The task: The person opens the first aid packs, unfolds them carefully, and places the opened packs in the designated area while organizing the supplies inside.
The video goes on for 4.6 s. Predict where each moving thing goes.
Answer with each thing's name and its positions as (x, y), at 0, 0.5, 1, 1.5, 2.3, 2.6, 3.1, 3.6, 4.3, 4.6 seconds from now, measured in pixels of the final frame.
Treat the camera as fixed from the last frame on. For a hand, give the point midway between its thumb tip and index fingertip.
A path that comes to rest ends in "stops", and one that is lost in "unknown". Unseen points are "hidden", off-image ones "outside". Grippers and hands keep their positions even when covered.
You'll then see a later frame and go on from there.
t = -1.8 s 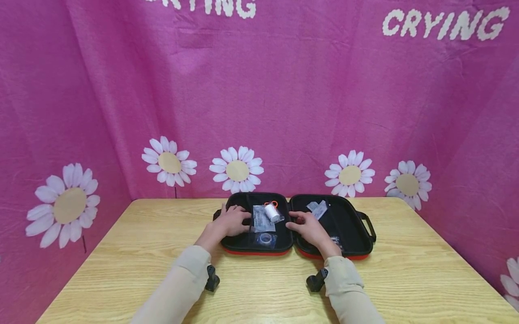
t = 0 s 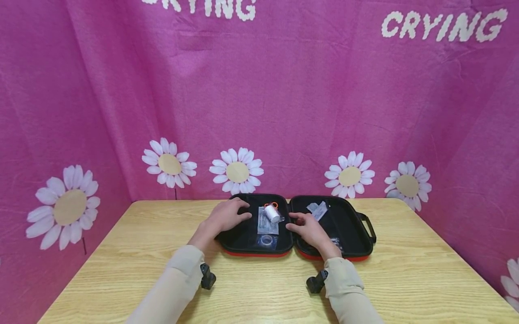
white wrapped bandage roll: (272, 213) (272, 213) (272, 212) (271, 211) (261, 211) (249, 214) (242, 220) (237, 225) (243, 232) (245, 229)
left hand: (254, 209) (264, 207) (274, 208) (275, 209) (265, 210) (254, 211) (247, 218) (243, 223) (249, 231) (251, 229)

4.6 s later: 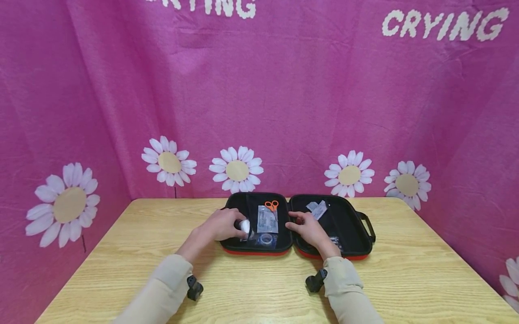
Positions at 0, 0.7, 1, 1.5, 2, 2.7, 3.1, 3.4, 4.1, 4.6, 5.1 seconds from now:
white wrapped bandage roll: (244, 228) (252, 235) (254, 235) (257, 237) stops
left hand: (251, 228) (250, 229) (251, 231) (252, 230) (254, 231) (256, 231) (252, 221) (256, 211) (266, 206) (274, 205) (279, 210)

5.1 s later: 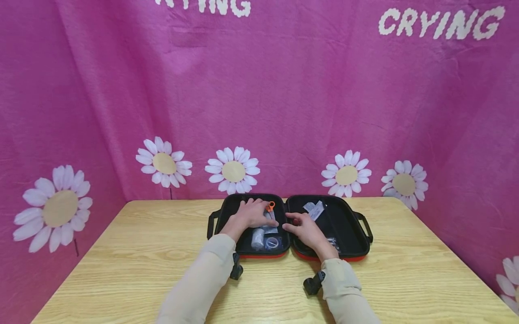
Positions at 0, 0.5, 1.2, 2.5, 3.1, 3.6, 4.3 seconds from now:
small orange-handled scissors: (270, 208) (269, 205) (269, 209) (270, 211) (269, 210) (258, 203) (237, 203)
left hand: (276, 211) (276, 210) (275, 210) (275, 214) (273, 212) (264, 205) (244, 206)

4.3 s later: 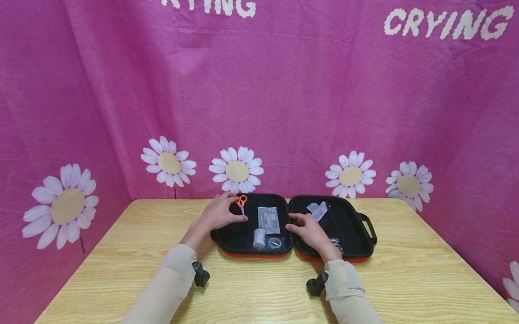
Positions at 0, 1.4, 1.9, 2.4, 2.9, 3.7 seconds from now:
small orange-handled scissors: (241, 202) (247, 218) (249, 219) (256, 219) stops
left hand: (247, 206) (251, 222) (249, 220) (254, 220) (255, 220) (250, 217)

